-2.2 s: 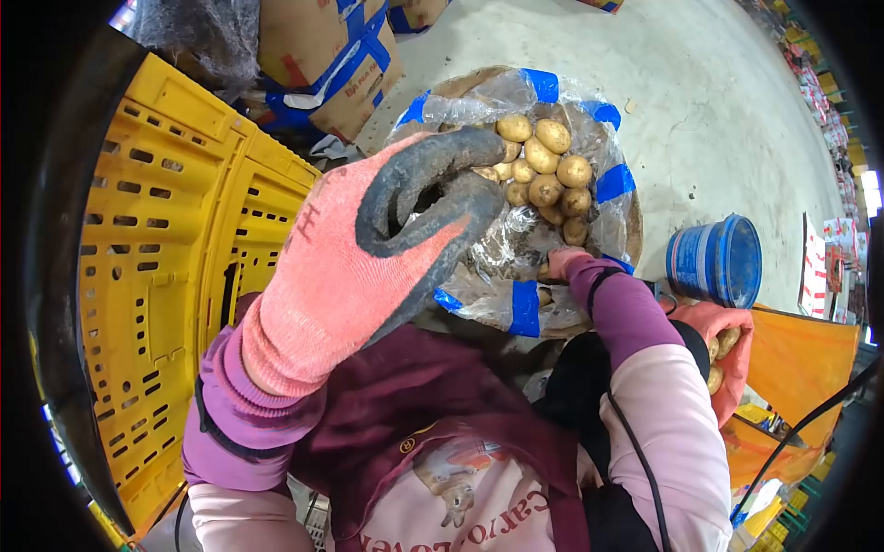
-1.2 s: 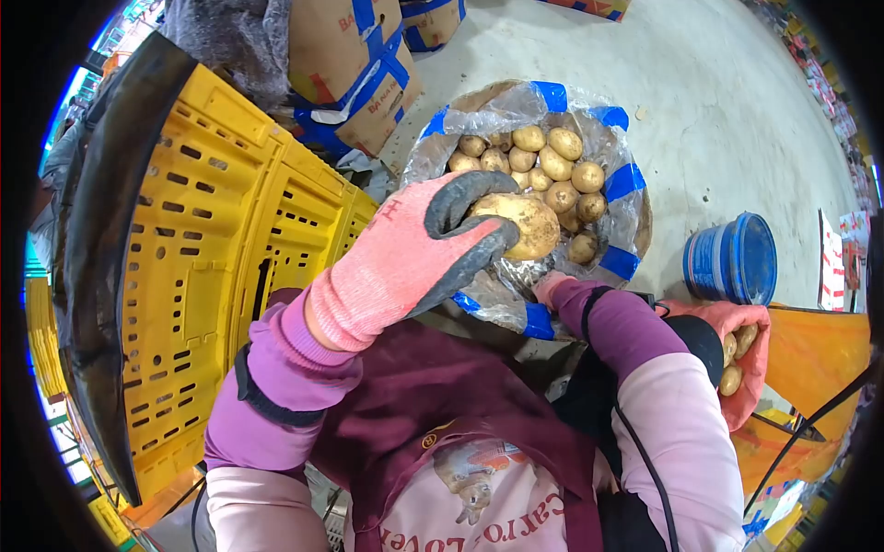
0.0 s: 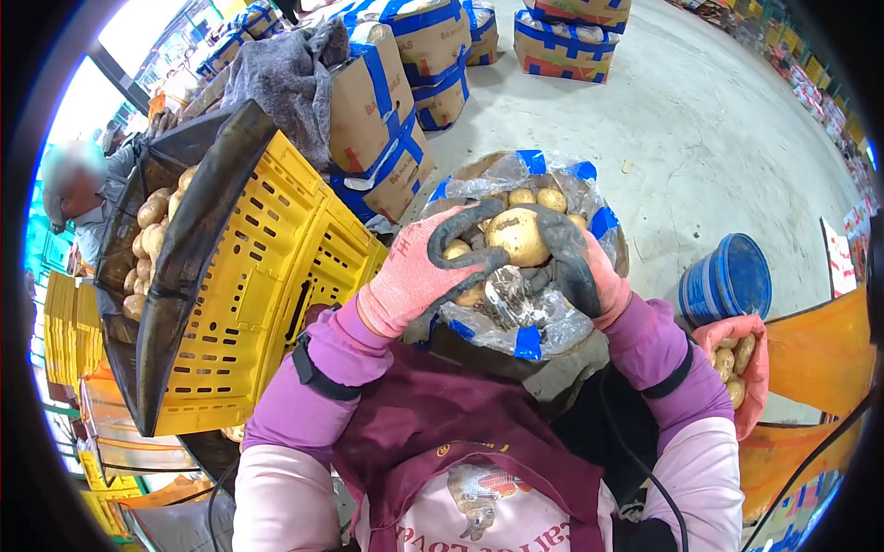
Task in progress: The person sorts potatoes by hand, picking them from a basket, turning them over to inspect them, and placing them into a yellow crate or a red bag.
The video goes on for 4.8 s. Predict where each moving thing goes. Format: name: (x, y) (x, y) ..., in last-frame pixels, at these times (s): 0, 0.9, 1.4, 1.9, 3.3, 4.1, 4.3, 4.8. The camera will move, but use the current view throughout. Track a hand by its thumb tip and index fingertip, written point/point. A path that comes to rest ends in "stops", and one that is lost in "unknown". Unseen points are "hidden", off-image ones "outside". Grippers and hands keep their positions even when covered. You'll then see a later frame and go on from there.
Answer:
oblong yellow potato: (464, 275) (474, 281) (463, 270) (195, 194) hidden hidden hidden hidden
large yellow potato: (518, 236) (516, 226) (520, 237) (156, 146) hidden hidden hidden hidden
left hand: (497, 264)/(487, 213) (500, 229)/(500, 211) (480, 219)/(498, 198) (132, 191)/(192, 136) (516, 228)/(520, 164) (469, 218)/(461, 188) (480, 228)/(466, 193) (473, 221)/(462, 184)
right hand: (550, 224)/(522, 216) (570, 229)/(506, 240) (527, 282)/(518, 217) (573, 264)/(544, 215) (570, 216)/(566, 227) (575, 289)/(583, 279) (568, 324)/(571, 310) (529, 321)/(529, 302)

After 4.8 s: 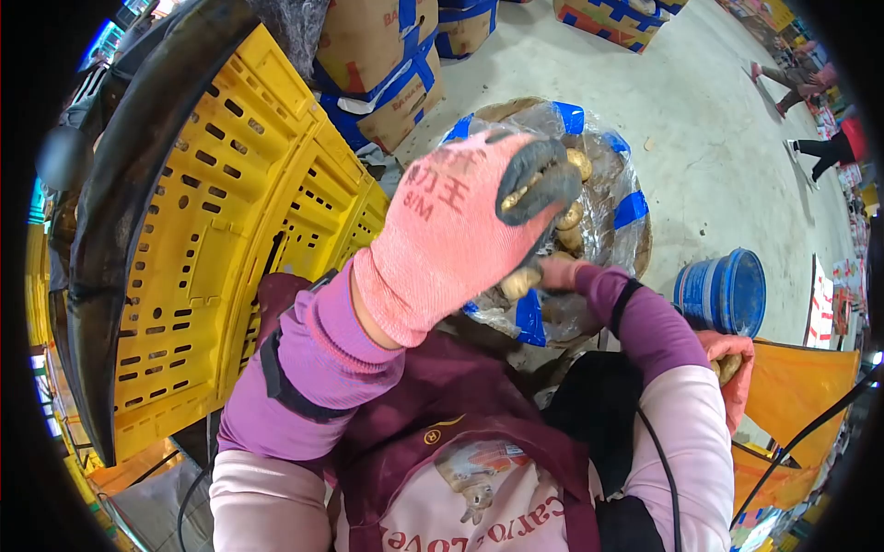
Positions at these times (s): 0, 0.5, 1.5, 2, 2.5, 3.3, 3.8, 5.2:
large dirt-patched potato: hidden (602, 227) (616, 174) (633, 185) (639, 174) (630, 189) (599, 210) hidden
left hand: (552, 206)/(546, 147) (592, 247)/(588, 196) (619, 207)/(617, 125) (601, 210)/(600, 123) (617, 214)/(610, 98) (639, 214)/(630, 131) (566, 175)/(561, 140) (522, 128)/(522, 111)
right hand: (529, 290)/(529, 267) (584, 276)/(640, 177) (666, 205)/(638, 162) (662, 210)/(643, 176) (629, 239)/(673, 159) (616, 243)/(658, 167) (596, 257)/(646, 183) (556, 253)/(561, 244)

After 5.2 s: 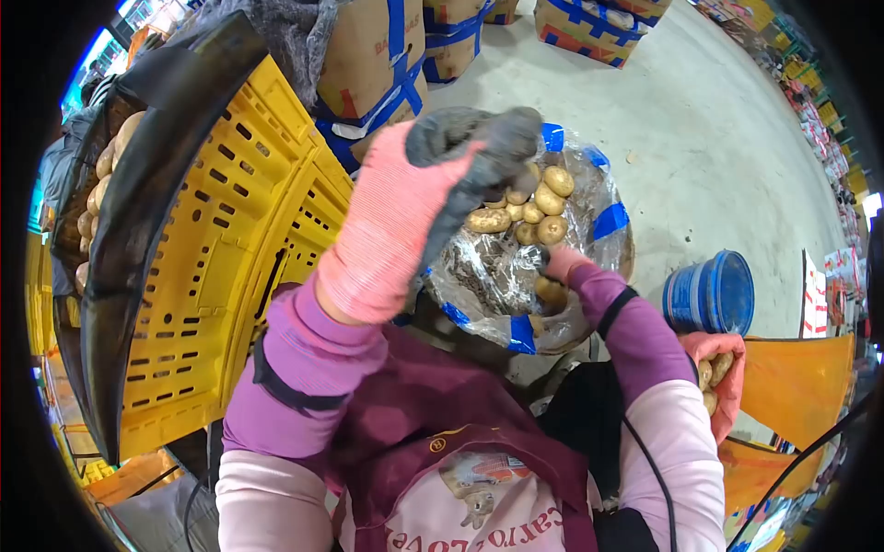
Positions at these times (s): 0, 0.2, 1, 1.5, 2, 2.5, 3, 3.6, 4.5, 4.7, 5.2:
large smooth oval potato: hidden hidden (589, 210) (606, 210) (596, 214) (598, 220) hidden hidden hidden hidden hidden
left hand: (495, 148)/(497, 134) (507, 146)/(500, 130) (583, 251)/(567, 164) (605, 240)/(600, 164) (590, 214)/(589, 170) (580, 198)/(586, 161) unknown
right hand: (543, 266)/(547, 258) (539, 291)/(544, 283) (603, 282)/(619, 177) (612, 259)/(633, 173) (589, 267)/(633, 182) (585, 271)/(633, 184) (616, 213)/(617, 166) (534, 303)/(540, 296) (519, 315)/(523, 310) (509, 316)/(514, 311) (509, 316)/(516, 295)

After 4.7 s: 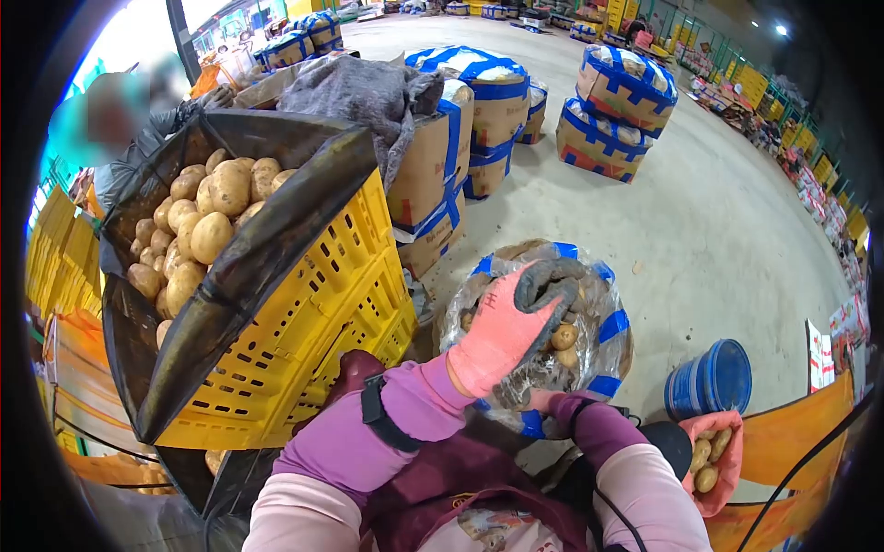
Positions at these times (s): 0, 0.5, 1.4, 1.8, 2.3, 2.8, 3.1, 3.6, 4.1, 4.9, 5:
dirt-speckled yellow potato: hidden hidden (588, 313) (590, 303) (588, 313) (575, 330) (583, 314) (571, 307) (582, 318) hidden hidden
left hand: (558, 297)/(550, 272) (561, 311)/(562, 281) (554, 276)/(553, 264) (565, 335)/(580, 268) (577, 338)/(584, 273) (570, 303)/(571, 294) (573, 344)/(585, 281) (572, 335)/(576, 283) (577, 358)/(583, 279) (341, 187)/(377, 147) (498, 253)/(499, 227)
right hand: (523, 410)/(527, 406) (523, 407)/(530, 390) (622, 292)/(574, 298) (620, 302)/(596, 285) (622, 308)/(590, 296) (603, 321)/(573, 312) (615, 303)/(583, 298) (614, 314)/(603, 301) (595, 328)/(603, 299) (579, 319)/(574, 303) (591, 302)/(587, 290)

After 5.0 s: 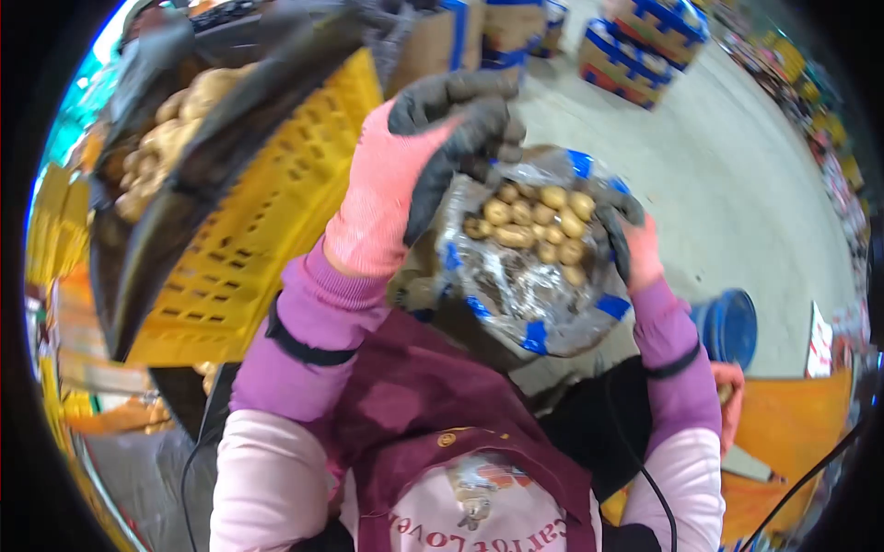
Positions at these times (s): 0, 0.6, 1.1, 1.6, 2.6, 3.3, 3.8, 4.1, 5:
large round potato: hidden hidden (569, 209) (604, 245) (597, 216) (581, 198) (589, 214) (554, 111) hidden
left hand: (491, 109)/(495, 90) (538, 144)/(534, 123) (543, 156)/(544, 142) (590, 240)/(587, 210) (565, 189)/(573, 190) (591, 236)/(580, 164) (595, 250)/(589, 172) (510, 88)/(545, 86) (526, 143)/(527, 127)
right hand: (604, 208)/(600, 194) (558, 244)/(578, 250) (571, 239)/(576, 179) (644, 240)/(585, 220) (650, 220)/(602, 200) (627, 234)/(600, 228) (607, 247)/(598, 220) (596, 252)/(577, 230) (595, 216)/(593, 211)

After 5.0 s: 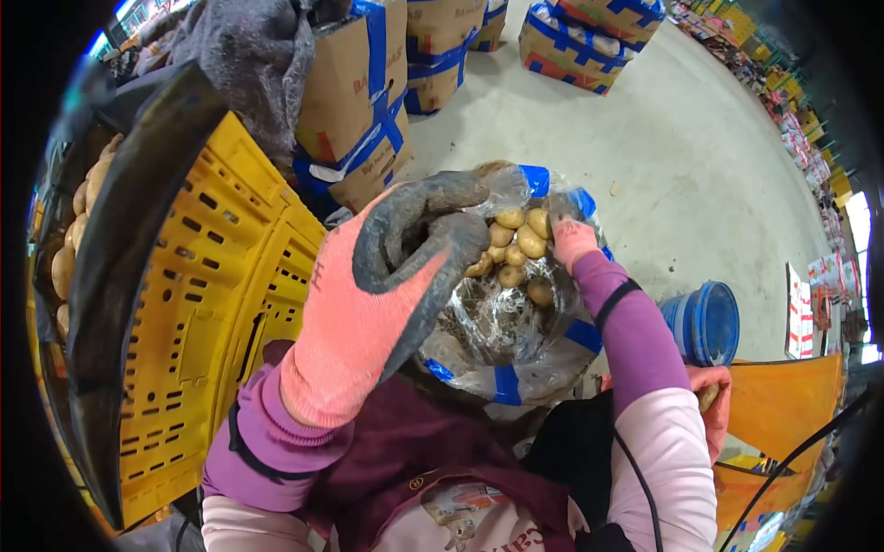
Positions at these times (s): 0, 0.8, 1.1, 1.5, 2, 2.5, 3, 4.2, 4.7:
pale oval potato: hidden hidden hidden hidden (564, 305) (576, 349) (577, 339) hidden hidden
left hand: (465, 244)/(465, 205) (495, 272)/(491, 231) (475, 275)/(459, 224) (474, 242)/(476, 214) (530, 373)/(523, 248) (562, 345)/(564, 304) (566, 378)/(571, 267) (441, 209)/(446, 190) (468, 243)/(471, 211)
right hand: (558, 237)/(555, 230) (553, 259)/(561, 248) (535, 257)/(547, 252) (522, 244)/(539, 246) (606, 293)/(533, 274) (595, 316)/(534, 330) (588, 393)/(546, 326) (528, 285)/(535, 272) (533, 238)/(512, 241)

